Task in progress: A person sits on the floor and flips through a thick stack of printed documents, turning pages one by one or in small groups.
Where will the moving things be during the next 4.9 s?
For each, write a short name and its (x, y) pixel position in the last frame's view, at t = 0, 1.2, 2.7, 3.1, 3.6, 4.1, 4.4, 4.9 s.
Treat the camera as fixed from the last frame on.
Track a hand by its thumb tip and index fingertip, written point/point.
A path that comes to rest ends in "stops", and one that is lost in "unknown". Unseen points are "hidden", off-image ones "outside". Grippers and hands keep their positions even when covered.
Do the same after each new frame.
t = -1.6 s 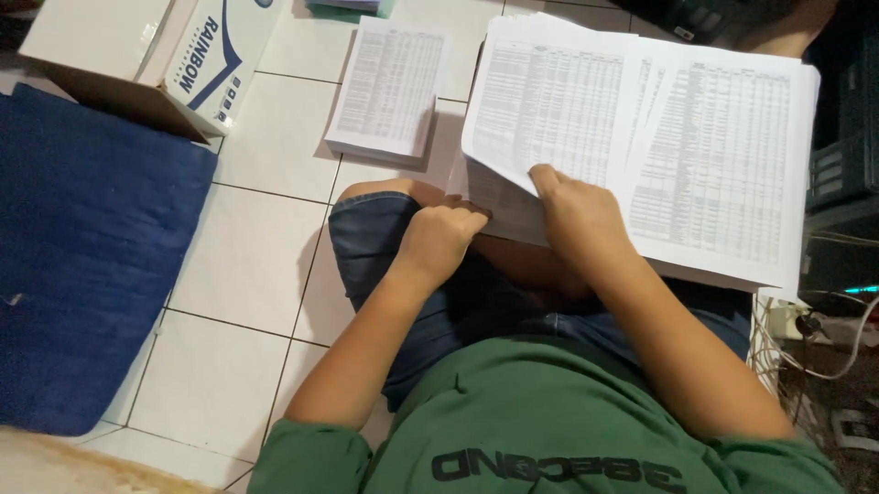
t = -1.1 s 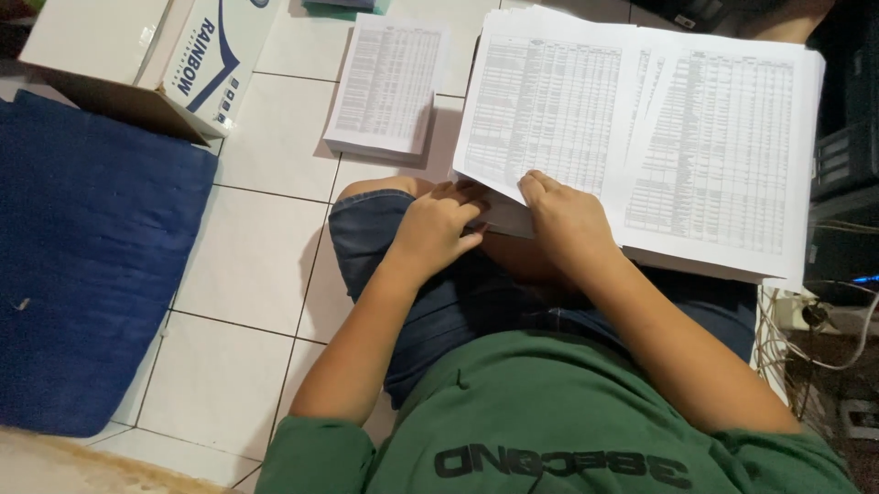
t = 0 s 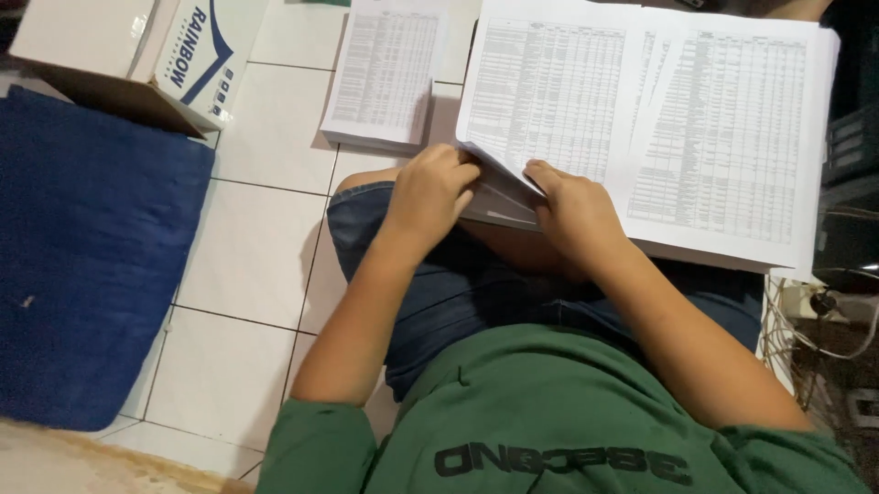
sheaf of printed pages: (552, 104) (543, 99) (549, 98) (547, 98) (555, 109) (845, 84) (769, 108) (741, 110)
left hand: (466, 192)/(475, 177) (477, 194)/(458, 168) (465, 210)/(469, 197) (456, 204)/(463, 191) (470, 180)/(473, 177) (679, 207)/(669, 197) (678, 215)/(680, 236) (580, 193)/(571, 181)
right hand: (542, 199)/(529, 175) (532, 214)/(523, 173) (537, 192)/(519, 174) (535, 194)/(519, 175) (507, 208)/(530, 174) outside (755, 226)/(723, 179) (765, 206)/(764, 198)

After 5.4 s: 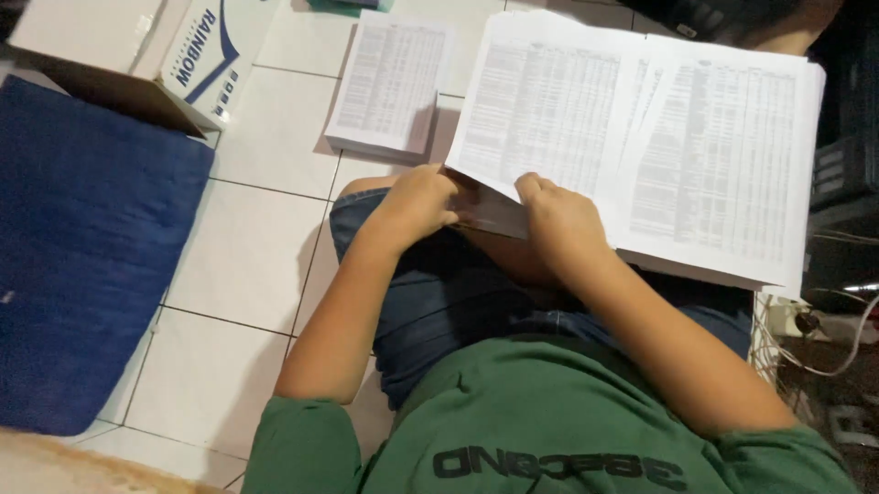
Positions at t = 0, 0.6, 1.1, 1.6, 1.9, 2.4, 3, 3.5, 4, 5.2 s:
sheaf of printed pages: (549, 117) (562, 123) outside (721, 153) (742, 121) (546, 119) (552, 117) (558, 123) (563, 118) outside
left hand: (460, 223)/(460, 203) (474, 193)/(473, 190) (662, 259)/(643, 248) (654, 246)/(646, 251) (572, 209)/(572, 191) (464, 226)/(468, 218) (467, 223)/(473, 210) (471, 196)/(456, 175) (473, 209)/(461, 189) (660, 267)/(649, 237)
right hand: (540, 203)/(528, 201) (502, 221)/(522, 186) outside (689, 269)/(691, 220) (762, 208)/(771, 206) (536, 207)/(525, 204) (550, 211)/(534, 205) (544, 211)/(535, 210) (543, 208)/(536, 204) outside

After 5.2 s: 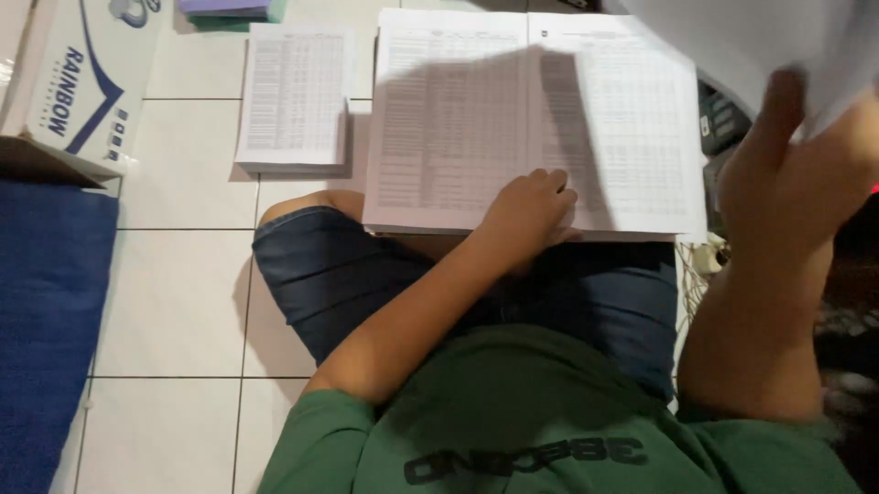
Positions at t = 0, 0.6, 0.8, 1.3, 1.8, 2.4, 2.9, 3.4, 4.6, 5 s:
sheaf of printed pages: (755, 48) (613, 113) (613, 115) (621, 92) (446, 106) (647, 67) (612, 118) (606, 118) (451, 111) (565, 72)
left hand: (576, 234)/(561, 207) (557, 222)/(547, 225) (562, 203)/(557, 216) (445, 202)/(434, 187) (392, 227)/(396, 218) (557, 185)/(558, 180) (567, 229)/(554, 217) (573, 195)/(567, 211) (397, 221)/(397, 215) (505, 196)/(514, 170)
right hand: (793, 77)/(819, 91) (644, 223)/(607, 189) (629, 233)/(603, 189) (659, 179)/(656, 172) (464, 198)/(450, 190) (747, 48)/(773, 59) (647, 229)/(609, 186) (635, 224)/(603, 179) (435, 215)/(438, 181) (600, 86)/(604, 93)

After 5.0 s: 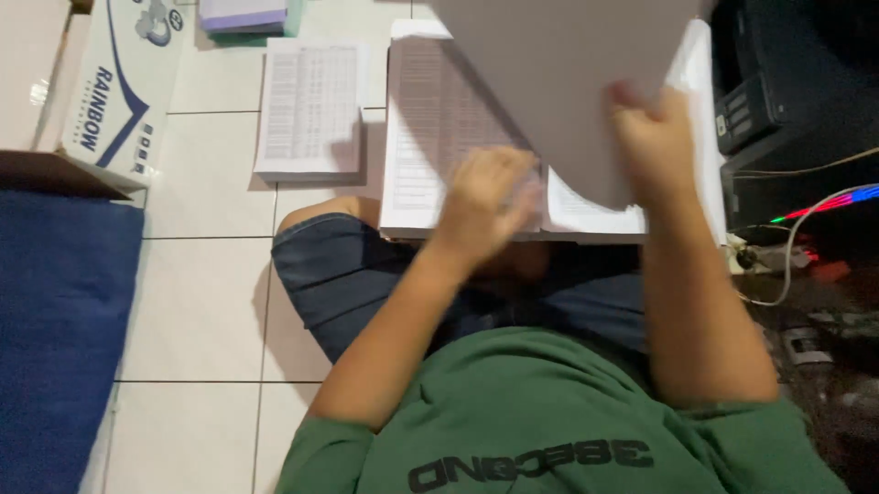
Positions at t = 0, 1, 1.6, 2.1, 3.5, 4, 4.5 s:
sheaf of printed pages: (577, 75) (620, 121) (621, 119) (490, 77) (623, 119) (503, 48) (457, 116)
left hand: (518, 199)/(527, 173) (580, 235)/(564, 227) (577, 206)/(570, 219) (421, 223)/(426, 210) (583, 219)/(575, 226) (427, 230)/(424, 212) (423, 202)/(420, 211)
right hand: (612, 89)/(616, 96) (658, 227)/(616, 189) (651, 232)/(616, 189) (513, 148)/(488, 126) (632, 240)/(613, 191) (546, 128)/(518, 101) (473, 210)/(460, 186)

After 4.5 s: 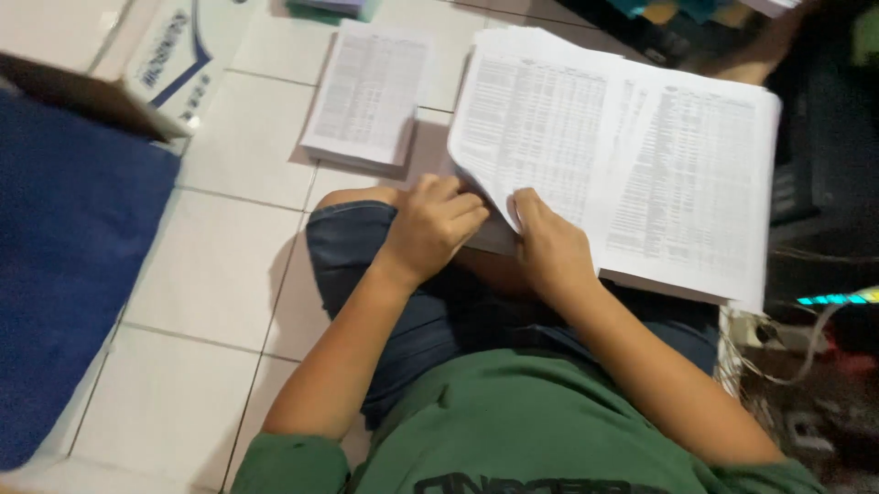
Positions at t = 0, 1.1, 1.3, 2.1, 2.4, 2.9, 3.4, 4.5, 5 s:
sheaf of printed pages: (536, 137) (691, 175) (692, 155) (543, 134) (624, 117) (623, 149) (658, 162) (629, 146) (640, 170)
left hand: (485, 213)/(481, 221) (639, 259)/(633, 266) (603, 222)/(613, 195) (479, 216)/(475, 217) (480, 121)/(413, 77) (510, 154)/(505, 126) (540, 151)/(486, 102) (526, 186)/(578, 134) (516, 145)/(471, 100)
right hand: (526, 230)/(520, 204) (668, 290)/(671, 244) (729, 249)/(730, 237) (498, 234)/(515, 195) (664, 172)/(666, 181) (706, 198)/(724, 166) (763, 215)/(803, 176) (661, 208)/(675, 159) (742, 201)/(763, 171)

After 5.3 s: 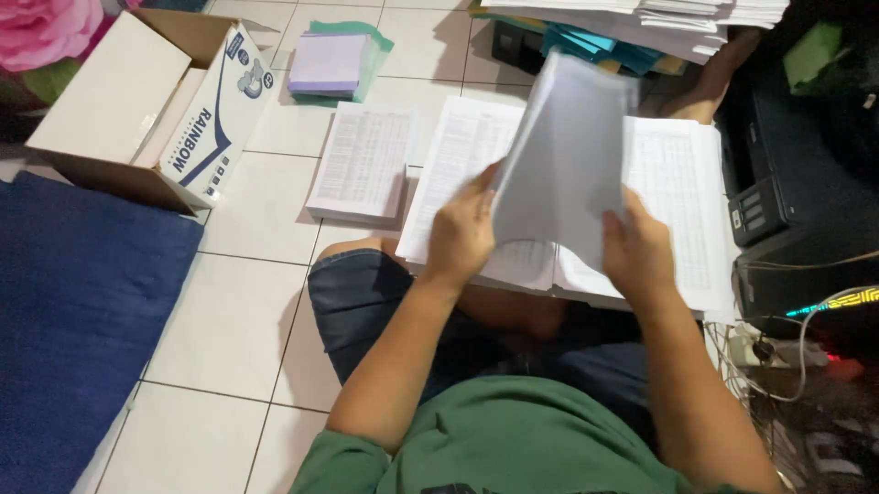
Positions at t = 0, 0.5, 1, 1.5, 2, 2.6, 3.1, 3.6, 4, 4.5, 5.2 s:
sheaf of printed pages: (563, 165) (570, 192) (573, 199) (574, 203) (602, 150) (579, 162) (580, 193) (572, 186) (595, 111) (589, 134) (526, 156)
left hand: (487, 195)/(503, 177) (460, 185)/(424, 159) (451, 188)/(415, 152) (447, 181)/(471, 159) (465, 182)/(470, 158) (474, 179)/(457, 158) (467, 194)/(457, 170) (476, 198)/(472, 188) (489, 146)/(473, 122) (505, 170)/(491, 159) (559, 216)/(522, 192)
right hand: (610, 212)/(614, 185) (660, 210)/(677, 185) (702, 211)/(768, 168) (700, 205)/(691, 173) (698, 196)/(707, 189) (673, 198)/(683, 165) (682, 214)/(707, 174) (575, 171)/(570, 178) (667, 129)/(673, 156) (630, 175)/(639, 157) (535, 247)/(543, 216)

